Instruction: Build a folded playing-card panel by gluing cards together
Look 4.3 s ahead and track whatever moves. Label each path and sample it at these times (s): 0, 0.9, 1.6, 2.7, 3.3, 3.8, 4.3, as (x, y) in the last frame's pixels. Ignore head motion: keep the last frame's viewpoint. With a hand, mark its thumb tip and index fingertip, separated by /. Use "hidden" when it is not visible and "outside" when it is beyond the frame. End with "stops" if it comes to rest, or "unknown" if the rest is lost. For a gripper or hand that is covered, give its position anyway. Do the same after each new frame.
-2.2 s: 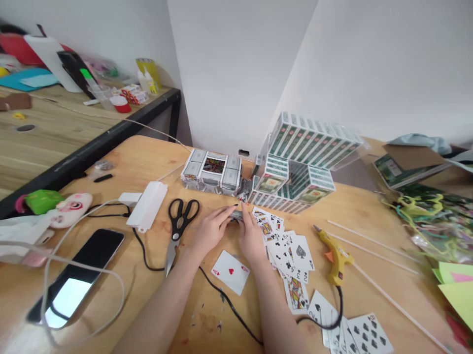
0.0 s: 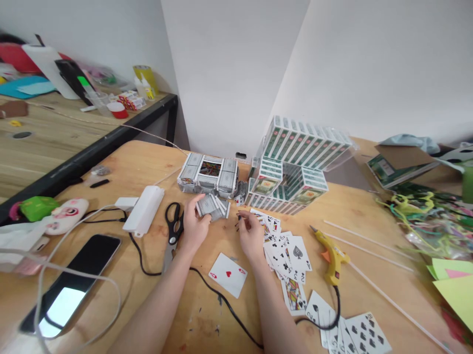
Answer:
small folded gray card piece: hidden (229, 221) (230, 212) (228, 207) stops
small folded gray card piece: hidden (218, 208) (218, 208) hidden (203, 203) hidden hidden
left hand: (206, 215)/(205, 195) (206, 209)/(208, 199) (203, 212)/(204, 198) (207, 215)/(207, 201) (211, 219)/(212, 204) (219, 213)/(217, 202) (216, 214)/(218, 205)
right hand: (242, 219)/(238, 214) (228, 228)/(231, 212) (235, 221)/(241, 209) (233, 224)/(225, 219) (236, 223)/(230, 218) (238, 222)/(231, 215) (234, 222)/(226, 216)

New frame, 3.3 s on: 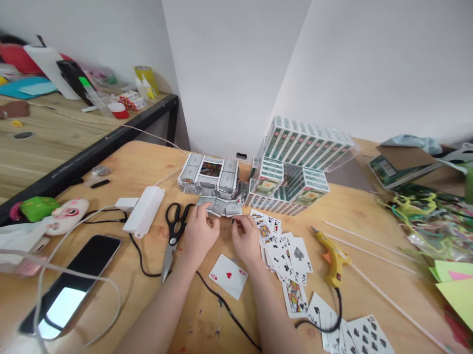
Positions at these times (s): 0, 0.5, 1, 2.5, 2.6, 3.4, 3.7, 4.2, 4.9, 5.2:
folded gray-backed card panel: (209, 206) (210, 206) (211, 208) (209, 204) (209, 204) (211, 204) (208, 204) (218, 208) (222, 214) (220, 216)
gray-backed face card: hidden hidden hidden hidden hidden (255, 221) (256, 220) (241, 225) (240, 226) (238, 230)
left hand: (212, 220)/(213, 205) (220, 214)/(218, 202) (216, 214)/(219, 206) (214, 219)/(220, 212) (215, 219)/(221, 215) (212, 211)/(210, 201) (209, 211)/(204, 200) (208, 213)/(217, 205) (217, 212)/(217, 198) (216, 210)/(218, 199)
right hand: (237, 224)/(231, 218) (238, 223)/(232, 216) (235, 223)/(227, 217) (243, 221)/(238, 214) (247, 221)/(245, 213) (265, 223)/(266, 221) (265, 218)/(263, 221) (242, 220)/(239, 215) (239, 228)/(245, 214) (240, 226)/(238, 220)

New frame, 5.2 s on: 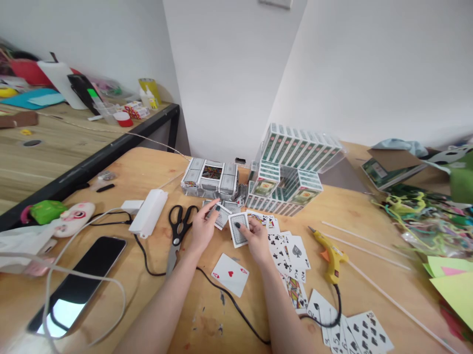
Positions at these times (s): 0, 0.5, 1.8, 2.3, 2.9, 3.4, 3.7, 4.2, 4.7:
folded gray-backed card panel: (221, 216) (220, 216) (224, 221) (226, 214) (229, 222) (229, 229) (229, 226) (230, 225) (214, 211)
gray-backed face card: (239, 229) (233, 230) (235, 227) (235, 220) (238, 227) (237, 232) (236, 229) (237, 228) (227, 210)
left hand: (217, 210)/(219, 200) (222, 212)/(221, 202) (222, 214)/(225, 210) (218, 210)/(222, 209) (226, 216)/(226, 221) (223, 215)/(222, 225) (223, 214)/(221, 226) (226, 215)/(223, 226) (215, 207)/(214, 212)
right hand: (240, 225)/(239, 220) (236, 226)/(231, 222) (239, 226)/(241, 230) (238, 223)/(239, 227) (234, 226)/(237, 223) (233, 229)/(234, 227) (237, 222)/(237, 222) (239, 221)/(241, 225) (245, 216)/(240, 219)

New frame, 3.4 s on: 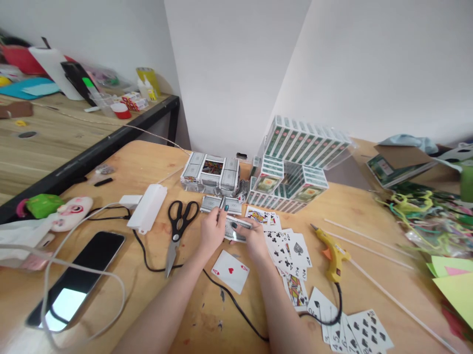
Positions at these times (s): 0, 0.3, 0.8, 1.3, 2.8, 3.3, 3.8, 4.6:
folded gray-backed card panel: (230, 226) (229, 223) (231, 222) (214, 207) (216, 206) (208, 204) (220, 210) (225, 212)
gray-backed face card: (238, 229) (237, 226) (238, 225) (228, 206) (229, 204) (221, 201) (228, 210) (229, 212)
left hand: (223, 212)/(223, 222) (224, 210)/(222, 223) (227, 212)/(223, 223) (216, 203)/(214, 208) (217, 202)/(216, 208) (207, 199)/(206, 205) (218, 205)/(217, 208) (218, 204)/(218, 210)
right hand: (234, 226)/(235, 224) (238, 219)/(237, 219) (240, 218)/(242, 222) (247, 213)/(241, 216) (243, 215)/(242, 212) (247, 213)/(246, 212) unknown

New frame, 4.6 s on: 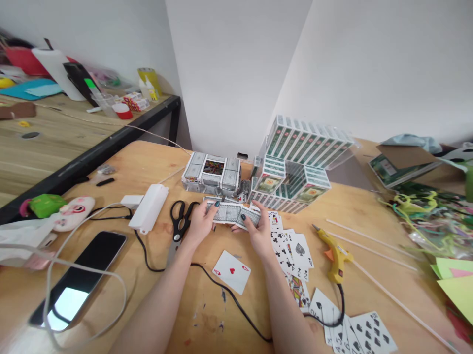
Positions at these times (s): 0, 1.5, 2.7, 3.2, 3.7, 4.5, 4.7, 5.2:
folded gray-backed card panel: (226, 212) (230, 219) (232, 222) (233, 223) (232, 215) (227, 209) (226, 209) (226, 214)
gray-backed face card: (230, 212) (232, 219) (234, 223) (235, 224) (235, 215) (231, 208) (230, 208) (230, 214)
small folded gray card piece: (249, 217) (247, 223) (243, 225) (244, 226) (242, 216) (237, 207) (236, 207) (236, 213)
left hand: (220, 204)/(219, 209) (223, 208)/(222, 210) (230, 214)/(226, 218) (230, 215)/(227, 219) (223, 207)/(222, 211) (215, 203)/(217, 208) stops
right hand: (245, 216)/(252, 202) (240, 219)/(241, 213) (241, 217)/(242, 215) (242, 218)/(240, 216) (264, 213)/(261, 207) (254, 217)/(262, 210) (260, 216)/(262, 211) (269, 216)/(264, 221)

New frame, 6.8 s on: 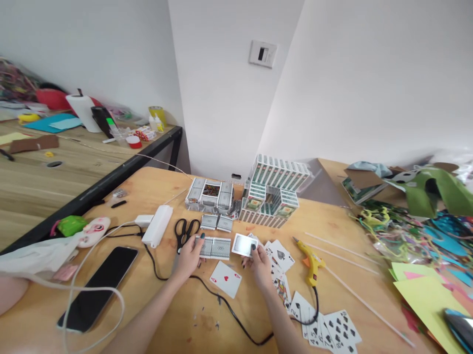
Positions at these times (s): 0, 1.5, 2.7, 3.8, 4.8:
folded gray-backed card panel: (214, 248) (214, 249) (218, 251) (222, 240) (223, 243)
left hand: (205, 238)/(205, 242) (204, 241)/(204, 246) (204, 240)/(204, 246) (208, 231)/(208, 235) (212, 235)/(208, 230)
right hand: (253, 247)/(249, 249) (247, 250)/(245, 249) (245, 260)/(247, 261) (244, 244)/(248, 245) (242, 245)/(244, 255)

